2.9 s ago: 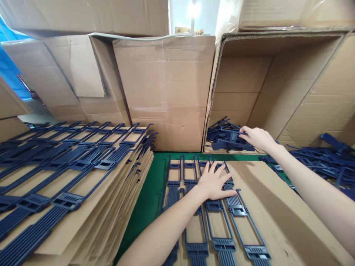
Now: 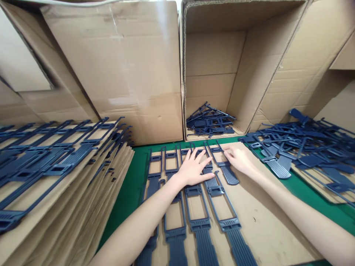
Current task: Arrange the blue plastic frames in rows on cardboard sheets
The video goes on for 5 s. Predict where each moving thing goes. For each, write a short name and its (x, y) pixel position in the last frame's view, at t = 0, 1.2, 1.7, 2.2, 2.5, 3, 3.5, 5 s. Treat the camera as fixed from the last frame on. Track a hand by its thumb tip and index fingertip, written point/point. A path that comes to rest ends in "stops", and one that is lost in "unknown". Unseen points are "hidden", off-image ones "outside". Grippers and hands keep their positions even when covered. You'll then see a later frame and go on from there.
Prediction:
blue plastic frame: hidden (211, 120) (217, 119) (239, 151) (254, 172) (253, 186) (255, 190) (263, 216)
right hand: (227, 152)/(224, 152) (209, 119)/(209, 121) (238, 122)/(239, 126) unknown

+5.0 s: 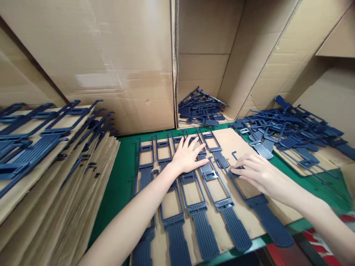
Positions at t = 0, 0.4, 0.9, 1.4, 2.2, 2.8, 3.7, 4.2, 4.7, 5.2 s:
blue plastic frame: (253, 194) (247, 188) (244, 187) (243, 188) (239, 188) (241, 188) (241, 191) (240, 190) stops
right hand: (242, 174)/(232, 175) (239, 170)/(231, 168) (237, 170)/(228, 168) (233, 172)/(225, 172) (232, 171)/(229, 156) (234, 171)/(229, 163) (235, 173)/(229, 165) (234, 170)/(229, 159) (209, 139)/(206, 136) (209, 140)/(206, 140)

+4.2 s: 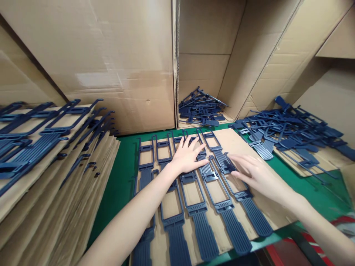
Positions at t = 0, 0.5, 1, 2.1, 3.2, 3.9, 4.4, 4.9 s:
blue plastic frame: hidden hidden hidden (219, 111) (209, 145) (234, 142) (231, 143) (227, 144)
right hand: (234, 171)/(229, 159) (209, 139)/(207, 136) (210, 140)/(207, 140) (226, 117)/(222, 113) (215, 147)/(211, 146) (234, 142)/(234, 140) (231, 143)/(230, 142) (229, 145)/(229, 143)

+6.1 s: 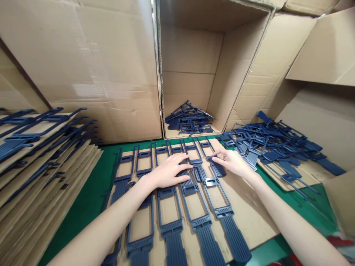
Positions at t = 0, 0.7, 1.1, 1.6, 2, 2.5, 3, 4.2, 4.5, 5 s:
blue plastic frame: hidden (192, 125) (193, 124) (199, 143) (194, 165) (187, 155) (197, 181) (249, 203) (260, 199) (250, 203)
left hand: (190, 179)/(194, 168) (190, 181)/(193, 170) (191, 182)/(193, 170) (181, 150)/(189, 148) (186, 158)/(193, 159) (185, 157)/(182, 158) (186, 164)/(184, 166) (187, 158)/(189, 160) (188, 158)/(190, 161) (189, 161)/(191, 163)
right hand: (214, 158)/(215, 157) (197, 131)/(199, 130) (201, 122)/(200, 124) (237, 131)/(230, 129) (226, 146)/(218, 146) (203, 166)/(196, 157) (204, 183)/(194, 169) (274, 238)/(247, 221) (286, 233)/(257, 218) (272, 231)/(248, 219)

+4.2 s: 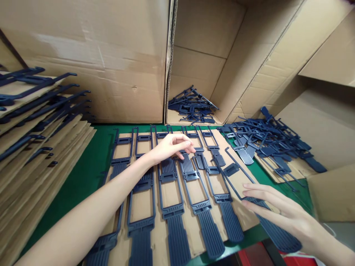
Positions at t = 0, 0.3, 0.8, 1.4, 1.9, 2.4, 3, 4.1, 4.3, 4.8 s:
blue plastic frame: (220, 191) (220, 191) (220, 191) (220, 191) (228, 193) (227, 190) (229, 189) stops
blue plastic frame: (248, 191) (260, 188) (250, 191) (265, 180) (259, 175) (258, 171) (247, 175) (252, 175) (263, 173) (256, 176)
left hand: (194, 144)/(193, 147) (194, 145)/(193, 148) (195, 147)/(194, 150) (200, 163)/(205, 165) (224, 192)/(238, 197) (225, 200)/(235, 192) (227, 198)/(237, 191) (215, 184)/(219, 176) (222, 170)/(224, 162) (223, 162)/(223, 149)
right hand: (269, 222)/(245, 207) (281, 218)/(255, 205) (269, 216)/(247, 205) (278, 196)/(261, 189) (268, 190)/(254, 183) (268, 187)/(255, 180) (258, 192)/(247, 178) (265, 193)/(254, 181) (268, 189)/(263, 176) (266, 192)/(254, 180)

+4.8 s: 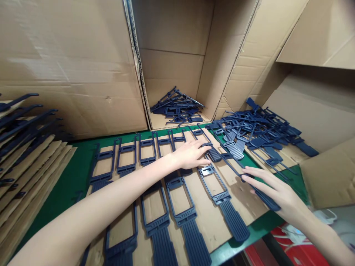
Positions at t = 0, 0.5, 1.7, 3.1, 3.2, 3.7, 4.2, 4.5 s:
blue plastic frame: (179, 142) (179, 142) (179, 142) (179, 142) (179, 142) (179, 142) (185, 147) (183, 139)
blue plastic frame: (217, 190) (217, 190) (217, 194) (215, 203) (215, 203) (211, 199) (209, 203) (209, 203)
blue plastic frame: (244, 174) (239, 180) (255, 175) (232, 181) stops
left hand: (211, 164)/(211, 149) (206, 165)/(207, 148) (227, 202)/(227, 196) (208, 205)/(218, 199) (208, 210)/(216, 199) (203, 205)/(209, 194) (202, 208)/(208, 198) (199, 208)/(205, 198)
right hand: (257, 189)/(243, 178) (256, 195)/(238, 186) (265, 192)/(256, 181) (249, 200)/(233, 189) (245, 209)/(231, 189) (224, 162)/(217, 156) (178, 141)/(183, 144) (186, 130)/(189, 135)

